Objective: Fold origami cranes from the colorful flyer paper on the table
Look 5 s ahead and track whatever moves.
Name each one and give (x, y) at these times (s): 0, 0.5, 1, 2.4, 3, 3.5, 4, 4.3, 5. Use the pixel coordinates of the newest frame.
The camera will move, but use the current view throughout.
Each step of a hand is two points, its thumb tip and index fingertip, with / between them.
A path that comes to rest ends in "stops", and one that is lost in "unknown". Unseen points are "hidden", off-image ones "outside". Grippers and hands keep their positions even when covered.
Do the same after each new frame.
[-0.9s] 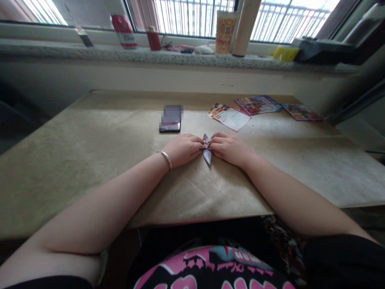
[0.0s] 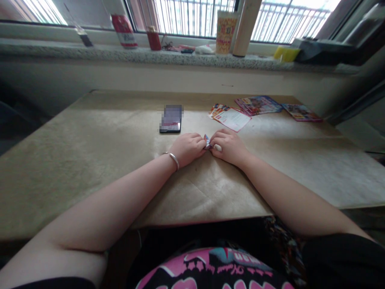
left hand: (205, 149)/(202, 148) (206, 148)/(204, 149) (207, 149)/(204, 151) (206, 148)/(206, 147) (207, 147)/(208, 146) (209, 150)/(209, 145) (208, 149)/(209, 143) (206, 149)/(207, 148) (205, 150)/(208, 151)

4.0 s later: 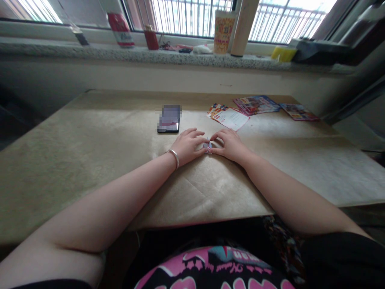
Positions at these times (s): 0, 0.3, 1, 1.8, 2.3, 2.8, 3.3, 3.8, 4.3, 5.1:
left hand: (207, 149)/(208, 143) (205, 148)/(206, 148) (204, 149)/(207, 151) (202, 148)/(205, 150) (205, 149)/(203, 148) (203, 146)/(202, 148) (203, 146)/(205, 145) (205, 148)/(203, 147) (205, 148)/(203, 149) (198, 145)/(201, 147)
right hand: (207, 151)/(210, 142) (208, 149)/(212, 145) (208, 150)/(210, 150) (210, 151)/(211, 149) (212, 146)/(211, 148) (211, 146)/(210, 146) (209, 147)/(208, 144) (209, 148)/(210, 148) (208, 148)/(210, 150) (211, 145)/(209, 143)

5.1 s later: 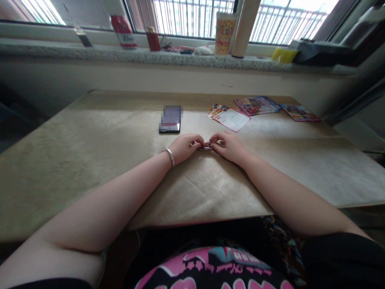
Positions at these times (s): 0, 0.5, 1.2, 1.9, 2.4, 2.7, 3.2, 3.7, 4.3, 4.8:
left hand: (199, 145)/(202, 147) (205, 146)/(203, 148) (204, 145)/(204, 145) (204, 149)/(205, 148) (205, 151)/(204, 152) (204, 151)/(203, 154) (205, 154)/(203, 153) (204, 151)/(207, 147) (205, 151)/(207, 147) (207, 147)/(203, 139)
right hand: (212, 146)/(210, 143) (211, 147)/(209, 147) (211, 146)/(210, 147) (212, 147)/(211, 149) (211, 150)/(210, 152) (211, 151)/(209, 153) (210, 145)/(207, 145) (212, 146)/(211, 143) stops

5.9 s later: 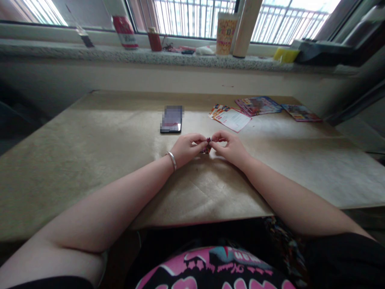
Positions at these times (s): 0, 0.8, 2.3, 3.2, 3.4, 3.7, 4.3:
left hand: (208, 143)/(208, 147) (208, 141)/(208, 143) (207, 141)/(206, 139) (209, 147)/(207, 142) (209, 146)/(207, 143) (208, 143)/(205, 142) (211, 151)/(207, 147)

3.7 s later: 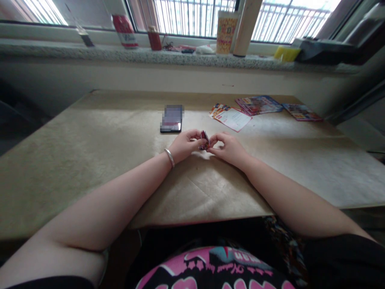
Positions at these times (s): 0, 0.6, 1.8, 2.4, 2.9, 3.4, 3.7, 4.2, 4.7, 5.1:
colorful folded paper crane: (205, 141) (207, 149) (207, 154) (206, 154) (206, 153) (205, 151) stops
left hand: (208, 142)/(205, 142) (211, 150)/(207, 147) (210, 155)/(207, 144) (214, 153)/(210, 152) (215, 153)/(207, 154) (212, 148)/(207, 150) (212, 148)/(208, 151) (213, 149)/(209, 151) (214, 148)/(209, 149) (215, 144)/(207, 146)
right hand: (207, 150)/(209, 146) (211, 142)/(211, 140) (211, 148)/(211, 144) (216, 149)/(215, 150) (215, 147)/(215, 150) (212, 147)/(212, 147) (213, 145)/(213, 148) stops

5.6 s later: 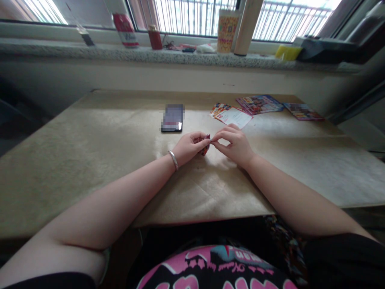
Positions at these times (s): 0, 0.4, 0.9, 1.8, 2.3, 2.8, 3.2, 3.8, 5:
colorful folded paper crane: (205, 146) (205, 144) (203, 139) (212, 139) (210, 141) (212, 142) (213, 145) (212, 141) (206, 137)
left hand: (215, 141)/(208, 144) (214, 142)/(208, 143) (210, 143)/(207, 144) (211, 143)/(210, 140) (209, 145)/(207, 143) (209, 145)/(207, 141) (209, 148)/(205, 143) (206, 142)/(207, 143) (204, 137)/(206, 140)
right hand: (212, 142)/(213, 144) (213, 142)/(215, 146) (211, 144)/(213, 145) (212, 141)/(214, 143) (212, 143)/(216, 145) (216, 134)/(214, 140) (216, 136)/(216, 141) (213, 136)/(219, 139) (206, 138)/(207, 138)

